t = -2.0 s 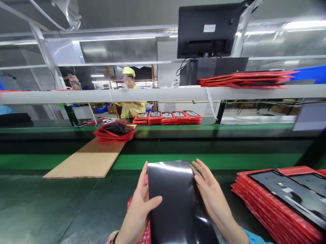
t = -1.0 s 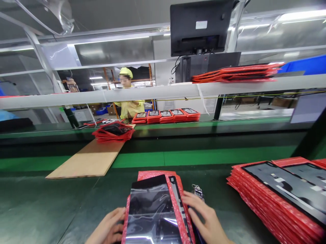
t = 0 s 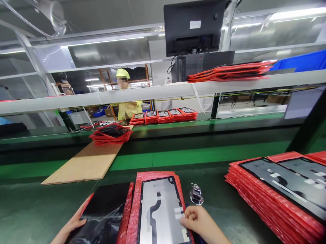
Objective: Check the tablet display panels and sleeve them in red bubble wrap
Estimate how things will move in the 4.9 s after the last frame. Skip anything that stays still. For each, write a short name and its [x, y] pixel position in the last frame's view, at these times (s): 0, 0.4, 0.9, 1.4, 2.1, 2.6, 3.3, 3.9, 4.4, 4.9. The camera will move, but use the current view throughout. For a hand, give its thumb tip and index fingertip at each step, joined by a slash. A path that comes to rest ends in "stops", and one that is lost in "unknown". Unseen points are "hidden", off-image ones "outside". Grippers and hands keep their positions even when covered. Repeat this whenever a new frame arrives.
tablet display panel: [102, 216] [93, 219] [98, 194] stops
red bubble wrap sleeve: [125, 216] [118, 217] [87, 198] stops
tablet display panel: [162, 211] [163, 212] [159, 193] [153, 175] [149, 171] [152, 172] [153, 173] [160, 171] [169, 170] [158, 167]
left hand: [89, 212]/[91, 187] [84, 206]/[81, 190] [118, 181]/[118, 167] [139, 161]/[130, 143] [138, 164]/[129, 149] [138, 163]/[131, 148] [143, 167]/[133, 152] [157, 196]/[169, 184] [138, 170]/[138, 174] [122, 159]/[124, 158]
right hand: [179, 219]/[187, 224] [179, 217]/[182, 210] [181, 193]/[178, 175] [182, 170]/[173, 158] [172, 171]/[177, 187] [178, 172]/[178, 191] [173, 166]/[183, 181] [192, 174]/[180, 165] [204, 184]/[190, 175] [193, 168]/[181, 166]

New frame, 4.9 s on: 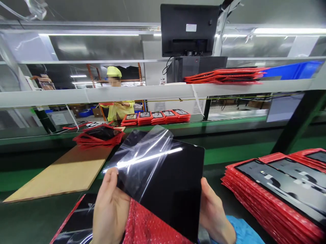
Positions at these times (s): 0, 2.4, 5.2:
tablet display panel: [162, 182] [143, 196] [183, 207]
left hand: [115, 170]/[117, 168] [102, 180]/[109, 191] unknown
right hand: [200, 179]/[185, 176] [170, 232]/[164, 227] [207, 180]/[207, 189]

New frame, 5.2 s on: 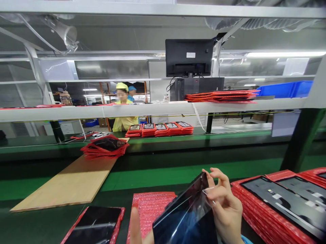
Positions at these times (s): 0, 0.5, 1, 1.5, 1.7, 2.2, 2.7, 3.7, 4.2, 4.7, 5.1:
tablet display panel: [186, 218] [180, 216] [173, 214] [175, 215] [175, 215] [170, 213] [179, 223] outside [169, 236] [149, 239] outside
red bubble wrap sleeve: [151, 213] [151, 213] [151, 213] [151, 213] [151, 213] [151, 213] [151, 213] [158, 200] [185, 228] [175, 240] outside
right hand: [208, 192]/[208, 201] [201, 184]/[203, 194] [202, 180]/[207, 188] [206, 177]/[212, 179] [206, 176]/[212, 179] [202, 180]/[210, 185] [197, 181]/[198, 166] outside/[182, 242] outside outside outside/[185, 241]

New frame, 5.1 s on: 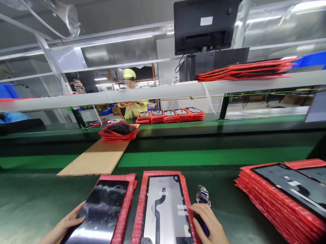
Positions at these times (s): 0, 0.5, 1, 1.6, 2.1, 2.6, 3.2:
red bubble wrap sleeve: [124, 210] [127, 194] stops
tablet display panel: [166, 210] [166, 210] [165, 215] [165, 218] [169, 213] [173, 200] [166, 176]
left hand: [88, 207]/[93, 197] [124, 210]/[125, 204] [141, 207]/[141, 194] [142, 208]/[143, 197] [142, 212]/[143, 198] [142, 183]/[147, 176] [158, 191]/[175, 185]
right hand: [193, 218]/[188, 210] [194, 214]/[190, 214] [191, 225]/[183, 220] [183, 220]/[183, 211] [186, 220]/[185, 205] [198, 207]/[193, 187] [200, 181]/[182, 168]

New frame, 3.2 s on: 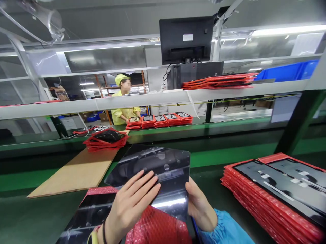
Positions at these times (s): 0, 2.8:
tablet display panel: [155, 182] [143, 183]
left hand: [148, 198]/[163, 190] [109, 165]/[109, 170]
right hand: [186, 183]/[170, 172] [175, 189]/[192, 205]

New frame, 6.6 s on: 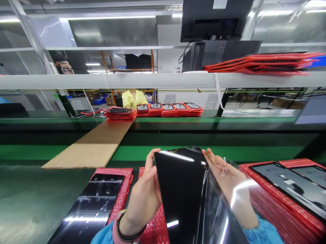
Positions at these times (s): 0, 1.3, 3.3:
tablet display panel: [193, 198] [142, 184] [161, 214]
left hand: [156, 165]/[156, 148] [145, 151]/[151, 153] [148, 179]/[149, 181]
right hand: [218, 163]/[222, 165] [216, 178]/[209, 153] [219, 201]/[199, 184]

